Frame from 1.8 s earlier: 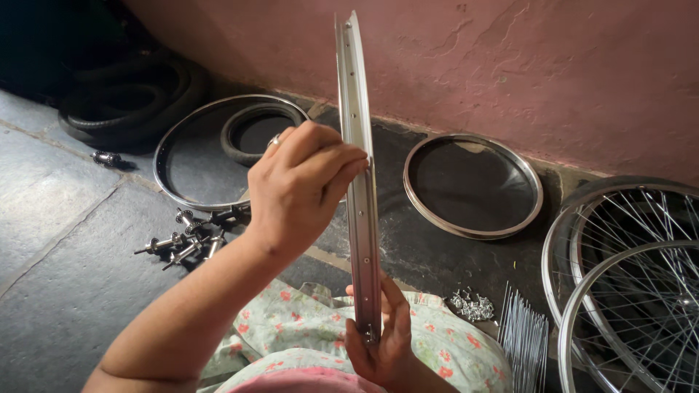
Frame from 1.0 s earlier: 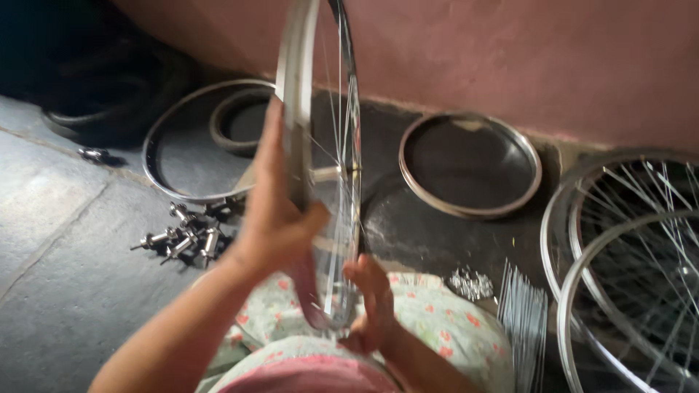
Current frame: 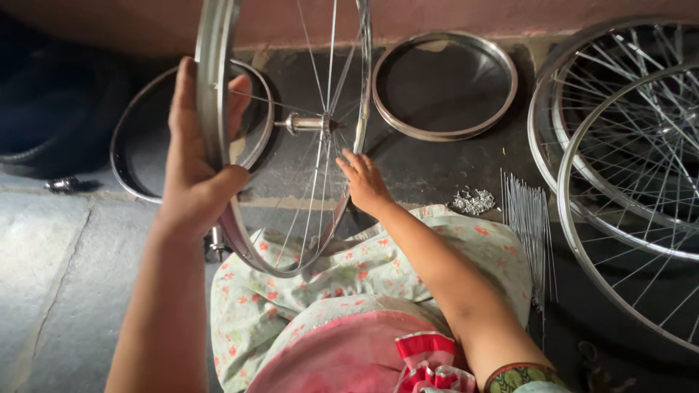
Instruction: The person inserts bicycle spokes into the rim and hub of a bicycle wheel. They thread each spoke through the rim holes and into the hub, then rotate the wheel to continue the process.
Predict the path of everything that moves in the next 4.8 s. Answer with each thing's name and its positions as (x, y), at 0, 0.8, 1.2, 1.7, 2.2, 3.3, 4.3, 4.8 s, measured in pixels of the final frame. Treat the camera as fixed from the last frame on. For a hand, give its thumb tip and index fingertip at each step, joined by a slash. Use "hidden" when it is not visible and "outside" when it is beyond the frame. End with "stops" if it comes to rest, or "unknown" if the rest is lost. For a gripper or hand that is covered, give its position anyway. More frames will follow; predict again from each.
partly laced silver bicycle wheel: (293, 118) (293, 116) (305, 94) (297, 103) (306, 120) (321, 122) (257, 138) (249, 129)
left hand: (238, 176)/(188, 64) (231, 145)/(206, 44) (222, 66)/outside (231, 121)/(209, 31) (251, 159)/(225, 79) (298, 224)/(244, 175) (239, 254)/(230, 208) (225, 258)/(224, 199)
right hand: (349, 181)/(337, 159) (349, 185)/(335, 180) (337, 205)/(320, 191) (300, 102)/(284, 79) (290, 124)/(276, 101) (320, 129)/(319, 120) (490, 190)/(482, 185) (474, 187)/(473, 188)

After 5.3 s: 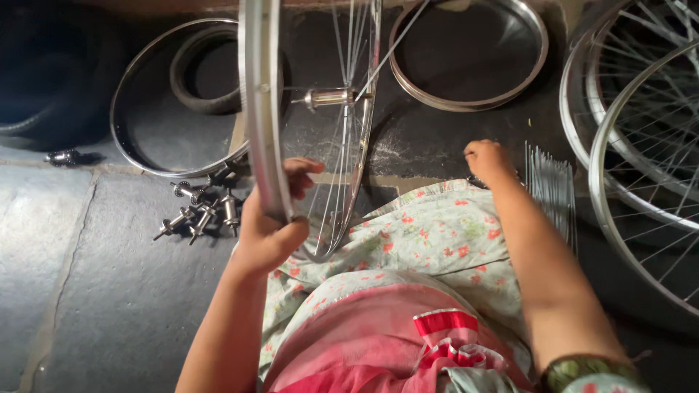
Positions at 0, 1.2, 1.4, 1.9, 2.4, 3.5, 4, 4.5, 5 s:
partly laced silver bicycle wheel: (313, 98) (364, 104) (360, 107) (356, 110) (355, 115) (349, 118) (350, 120) (350, 119) (352, 110)
left hand: (298, 224)/(302, 172) (405, 178)/(416, 172) (407, 186)/(412, 176) (402, 197)/(410, 195) (408, 187)/(419, 184) (408, 186)/(415, 182) (407, 188)/(417, 186) (410, 193)/(422, 194) (406, 191)/(416, 189)
right hand: (464, 154)/(464, 150) (400, 270)/(397, 259) (397, 272)/(395, 261) (402, 272)/(399, 262) (448, 214)/(453, 204) (423, 200)/(421, 201) (420, 210)/(416, 207) (434, 224)/(449, 202) (427, 229)/(449, 204)

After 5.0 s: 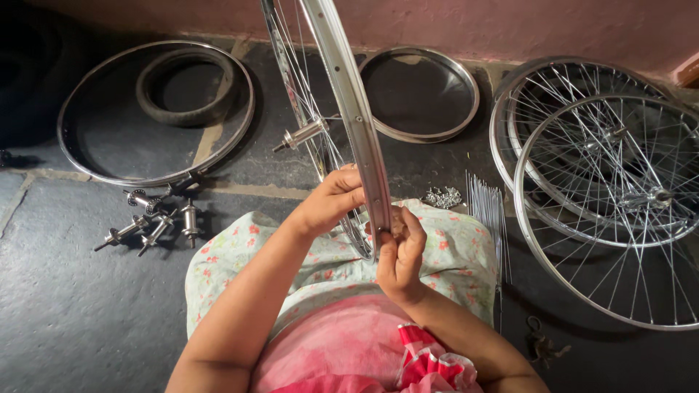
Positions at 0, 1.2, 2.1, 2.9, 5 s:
partly laced silver bicycle wheel: (325, 126) (323, 126) (323, 128) (324, 120) (284, 115)
left hand: (370, 196)/(378, 197) (360, 199)/(367, 194) (367, 199)/(370, 198) (369, 202)/(376, 196) (291, 208)/(281, 166)
right hand: (386, 236)/(406, 211) (382, 240)/(393, 213) (382, 241)/(390, 216) (380, 210)/(378, 202) (372, 385)/(347, 383)

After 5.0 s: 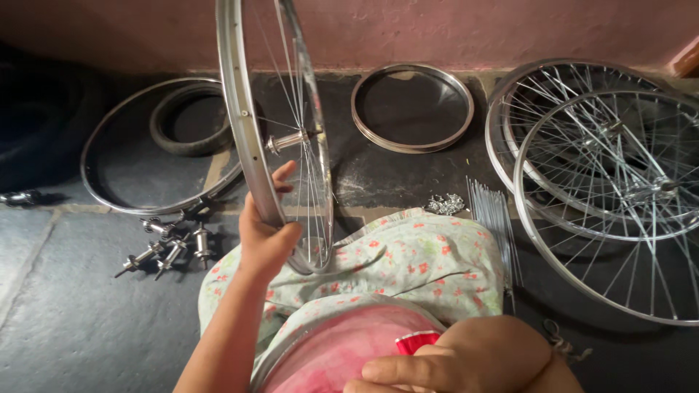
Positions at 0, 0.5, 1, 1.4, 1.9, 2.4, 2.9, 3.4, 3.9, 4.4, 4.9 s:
partly laced silver bicycle wheel: (282, 136) (293, 137) (303, 119) (297, 111) (292, 116) (299, 112) (301, 119) (300, 120) (311, 117) (312, 110) (311, 120)
left hand: (294, 224)/(282, 185) (249, 230)/(245, 184) (225, 195)/(231, 142) (197, 178)/(215, 118) (185, 196)/(201, 130) (202, 192)/(218, 129) (196, 197)/(214, 131) (195, 200)/(214, 134) (209, 199)/(226, 133) (230, 196)/(235, 115) (230, 186)/(245, 109)
right hand: (377, 391)/(352, 390) (388, 239)/(386, 221) (342, 195)/(336, 182) (334, 217)/(326, 197) (333, 223)/(322, 203) (335, 222)/(322, 203) (335, 224)/(322, 206) (339, 225)/(323, 211) (344, 223)/(328, 211) (335, 231)/(314, 227) (285, 226)/(283, 221)

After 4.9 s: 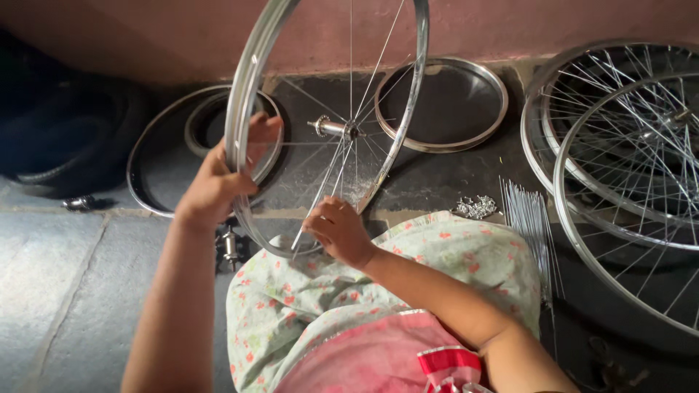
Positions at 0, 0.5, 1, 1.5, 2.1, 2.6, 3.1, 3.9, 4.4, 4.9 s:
partly laced silver bicycle wheel: (330, 126) (331, 142) (329, 144) (327, 145) (347, 151) (358, 146) (348, 137) (331, 145) (288, 147) (295, 139)
left hand: (252, 194)/(265, 117) (284, 233)/(290, 172) (277, 240)/(286, 177) (277, 246)/(285, 184) (297, 257)/(304, 224) (302, 260)/(309, 230) (312, 264)/(310, 242) (302, 179)/(317, 158) (251, 254)/(242, 225) (237, 243)/(226, 216)
right hand: (308, 231)/(307, 225) (360, 163)/(354, 152) (350, 235)/(339, 234) (331, 186)/(319, 181) (322, 151)/(326, 145) (350, 141)/(380, 152) (338, 157)/(334, 151) (322, 153)/(316, 144) (422, 183)/(421, 171) (498, 219)/(498, 220)

